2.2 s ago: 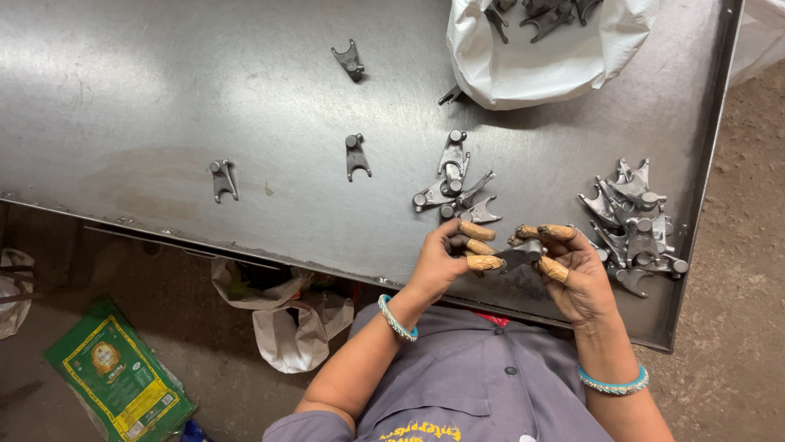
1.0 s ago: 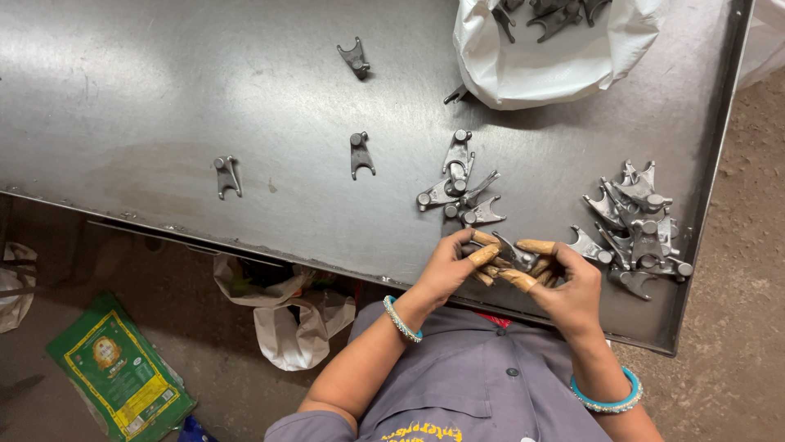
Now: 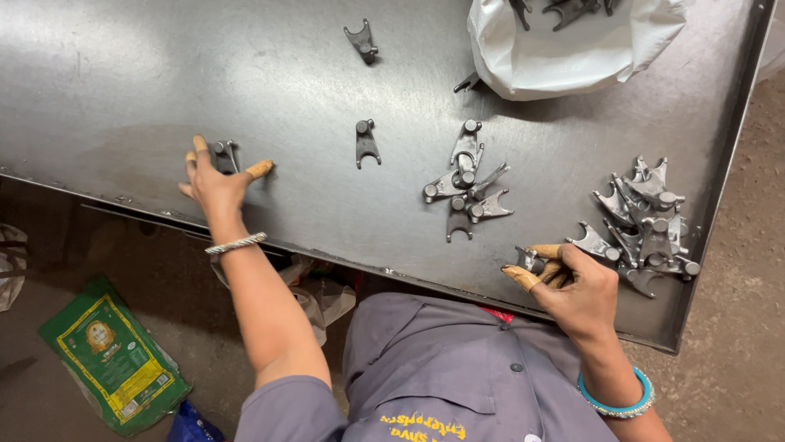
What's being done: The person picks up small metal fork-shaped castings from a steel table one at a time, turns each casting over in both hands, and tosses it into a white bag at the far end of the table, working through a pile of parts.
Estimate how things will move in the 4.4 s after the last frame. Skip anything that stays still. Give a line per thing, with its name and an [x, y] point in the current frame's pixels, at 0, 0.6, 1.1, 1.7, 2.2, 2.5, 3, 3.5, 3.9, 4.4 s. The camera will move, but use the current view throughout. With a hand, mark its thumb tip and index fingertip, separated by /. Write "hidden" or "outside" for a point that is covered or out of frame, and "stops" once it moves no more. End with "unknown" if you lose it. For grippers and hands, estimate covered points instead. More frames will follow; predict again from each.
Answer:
metal fork casting: [527, 260] [515, 277] [515, 284] [503, 265] hidden hidden hidden hidden hidden hidden
metal fork casting: [226, 156] [296, 161] [397, 194] [427, 214] stops
metal fork casting: [489, 206] [489, 206] [489, 206] [489, 206] [489, 206] [488, 223] [510, 248] [507, 252] [517, 254] [531, 249]
left hand: [273, 167]/[196, 135] [335, 185]/[296, 140] [419, 224]/[393, 167] [438, 241]/[414, 181] [432, 234]/[415, 183] [432, 232]/[416, 181] [436, 234]/[417, 181] [435, 233]/[417, 182] [434, 235]/[412, 181] [489, 238]/[483, 201]
right hand: [511, 270]/[538, 251] [524, 294]/[524, 262] [524, 299]/[517, 266] [507, 281]/[508, 253] [498, 199]/[507, 170] [497, 245]/[482, 234] [502, 270]/[543, 244] [498, 266]/[530, 244] [504, 270]/[543, 248] [555, 261]/[540, 249]

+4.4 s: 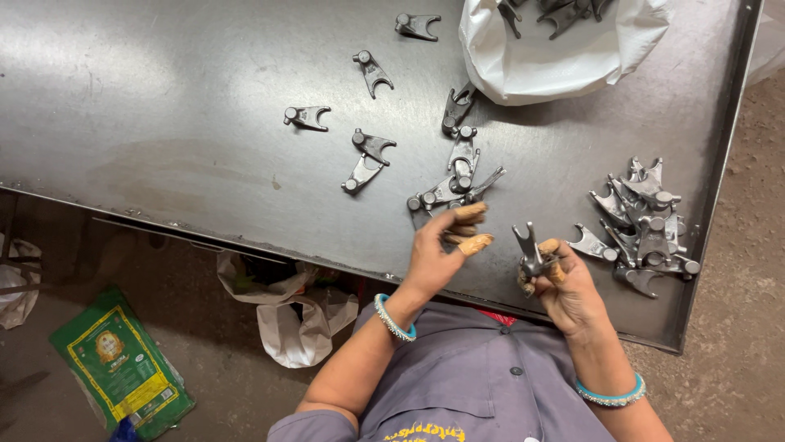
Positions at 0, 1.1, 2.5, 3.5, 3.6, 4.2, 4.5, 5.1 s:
metal fork casting: [531, 252] [558, 153] hidden hidden hidden hidden hidden hidden
metal fork casting: hidden hidden [523, 206] [544, 231] [556, 234] [682, 235] [689, 212] [689, 212]
metal fork casting: hidden hidden [501, 246] [501, 246] [501, 246] [501, 246] [493, 250] [523, 265]
metal fork casting: hidden hidden [441, 259] [442, 234] [443, 229] [437, 193] stops
metal fork casting: hidden hidden hidden [436, 205] [437, 200] [436, 172] stops
left hand: [488, 241]/[481, 205] [441, 183]/[429, 159] [477, 199]/[482, 172] [446, 250]/[419, 174] [444, 244]/[420, 167] [430, 208]/[415, 146] [436, 214]/[415, 158] [462, 219]/[458, 188]
right hand: [555, 263]/[540, 252] [566, 181]/[570, 145] [521, 236]/[527, 215] [530, 247]/[564, 214] [540, 248]/[579, 221] [660, 238]/[679, 230] [498, 264]/[501, 247] [546, 268]/[541, 248]

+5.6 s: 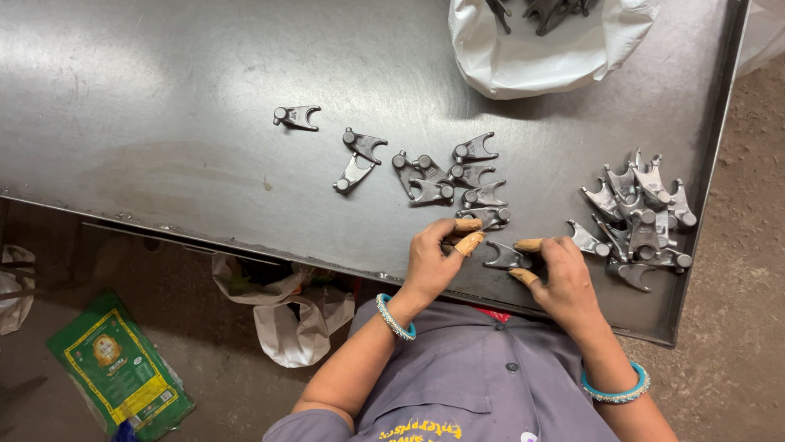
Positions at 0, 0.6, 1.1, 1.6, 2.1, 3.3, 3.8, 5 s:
metal fork casting: [507, 257] [517, 251] [517, 249] [643, 196] [638, 198] [638, 198] [638, 198] hidden
metal fork casting: [485, 217] [485, 217] [485, 217] [485, 217] [480, 222] [560, 130] hidden hidden
metal fork casting: hidden hidden hidden hidden hidden [495, 234] [501, 240] [673, 212]
left hand: [473, 239]/[472, 224] [485, 246]/[496, 229] [491, 244]/[495, 231] [463, 228]/[449, 210] [451, 225]/[442, 208] [458, 238]/[470, 228] [449, 216]/[459, 204] [477, 217]/[467, 186]
right hand: [518, 273]/[526, 246] [540, 261]/[531, 246] [533, 262]/[527, 248] [649, 219]/[668, 212] [490, 240]/[497, 214] [586, 171]/[603, 143] [510, 256]/[504, 231] [647, 206]/[670, 194]

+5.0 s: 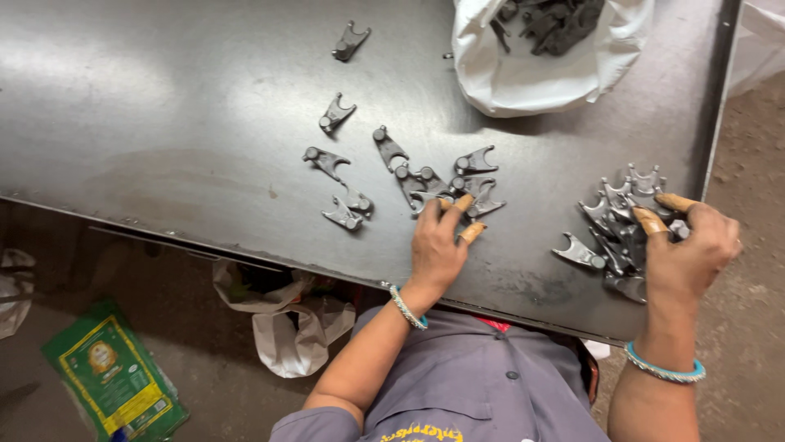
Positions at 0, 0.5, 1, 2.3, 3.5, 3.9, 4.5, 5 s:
metal fork casting: [669, 226] [633, 217] [633, 217] [633, 217] hidden hidden hidden hidden
metal fork casting: [485, 203] [488, 209] [496, 215] [506, 238] hidden hidden hidden hidden
metal fork casting: [472, 185] [472, 185] [472, 185] [472, 185] [523, 251] [519, 250] [509, 242] [543, 238]
metal fork casting: [429, 200] [429, 200] [429, 200] [436, 199] [482, 246] [483, 246] stops
metal fork casting: [433, 180] [433, 180] [433, 180] [433, 180] [489, 224] stops
metal fork casting: [410, 183] [410, 183] [410, 183] [410, 183] [465, 218] stops
left hand: [477, 228]/[467, 198] [469, 238]/[472, 224] [441, 225]/[438, 214] [450, 223]/[442, 201] [474, 259]/[470, 206] [491, 263]/[490, 239] [480, 246]/[486, 235] [464, 245]/[446, 221]
right hand: [643, 220]/[665, 208] [488, 252]/[507, 214] [479, 240]/[494, 222] [521, 227]/[515, 229] [550, 258]/[566, 231] [545, 260]/[560, 233] [532, 254]/[519, 240] [522, 229]/[522, 218]

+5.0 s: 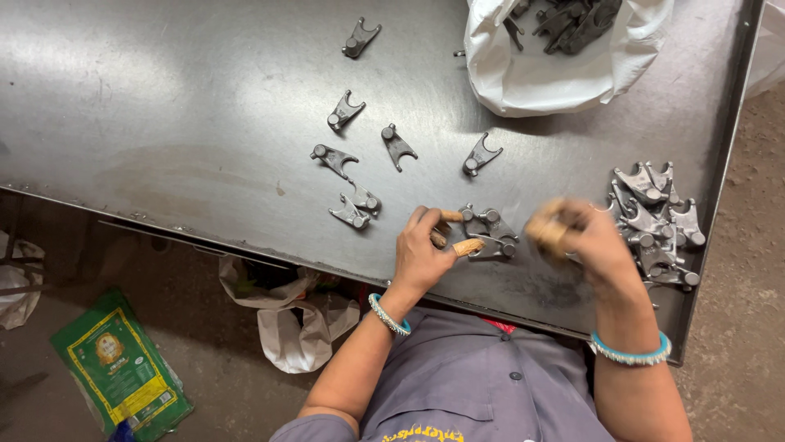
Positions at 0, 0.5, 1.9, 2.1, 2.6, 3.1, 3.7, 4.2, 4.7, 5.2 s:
metal fork casting: [481, 155] [481, 155] [481, 155] [481, 155] [481, 155] [481, 156] [500, 200] [497, 202] [511, 229] [521, 264]
metal fork casting: [493, 247] [493, 247] [550, 256] [552, 259] [520, 253] hidden hidden hidden hidden hidden
metal fork casting: [473, 223] [474, 227] [481, 252] stops
metal fork casting: [361, 38] [361, 38] [361, 38] [361, 38] [361, 38] [361, 38] [361, 38] [365, 38] [420, 128] [463, 204]
metal fork casting: [460, 53] [460, 53] [460, 53] [460, 53] [460, 53] [460, 53] [463, 68] [404, 138] [415, 164] [450, 231]
left hand: [471, 245]/[454, 221] [469, 264]/[455, 213] [485, 257]/[473, 204] [485, 254]/[476, 204] [491, 255]/[477, 204] [454, 161]/[451, 138] [461, 68]/[452, 62] [397, 73]/[366, 7] [422, 185]/[427, 123] [453, 242]/[461, 194]
right hand: [531, 230]/[531, 219] [504, 231]/[508, 212] [570, 258]/[559, 247] [571, 260]/[557, 251] [531, 269]/[532, 237] [473, 186]/[483, 144] [498, 216]/[509, 205] [502, 217]/[506, 200] [500, 241]/[533, 221] [510, 278]/[549, 257]

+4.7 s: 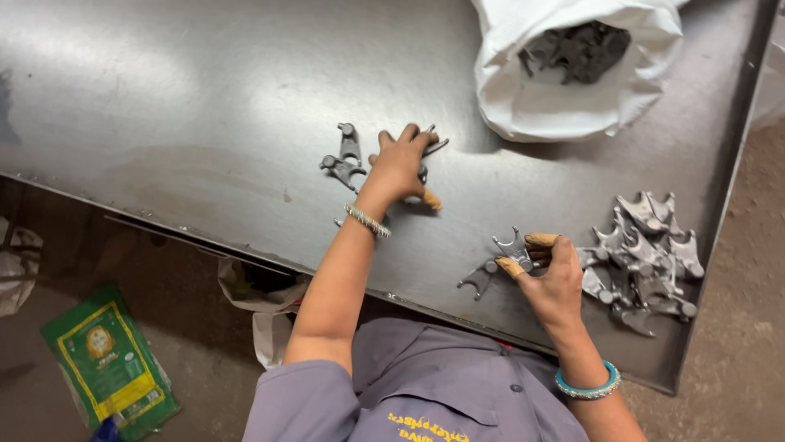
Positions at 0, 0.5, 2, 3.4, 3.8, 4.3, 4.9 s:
metal fork casting: [513, 249] [521, 284] [574, 162] hidden hidden hidden hidden
metal fork casting: [428, 144] [466, 221] [468, 221] hidden hidden hidden hidden
metal fork casting: [421, 178] [452, 246] [452, 248] hidden hidden hidden hidden
metal fork casting: [350, 142] [350, 142] [350, 142] [411, 92] [418, 152] [447, 200] [447, 203]
metal fork casting: hidden hidden [419, 217] [508, 249] [514, 262] [516, 278] [508, 289]
left hand: [426, 200]/[435, 139] [454, 258]/[464, 211] [422, 259]/[399, 197] [434, 104]/[423, 75] [444, 184]/[430, 148] [477, 247]/[480, 219] [497, 264]/[504, 251]
right hand: [501, 260]/[535, 242] [509, 298]/[548, 279] [592, 201]/[602, 187] [505, 263]/[530, 240] [505, 281]/[544, 255] [518, 304]/[554, 275] [512, 310]/[548, 286]

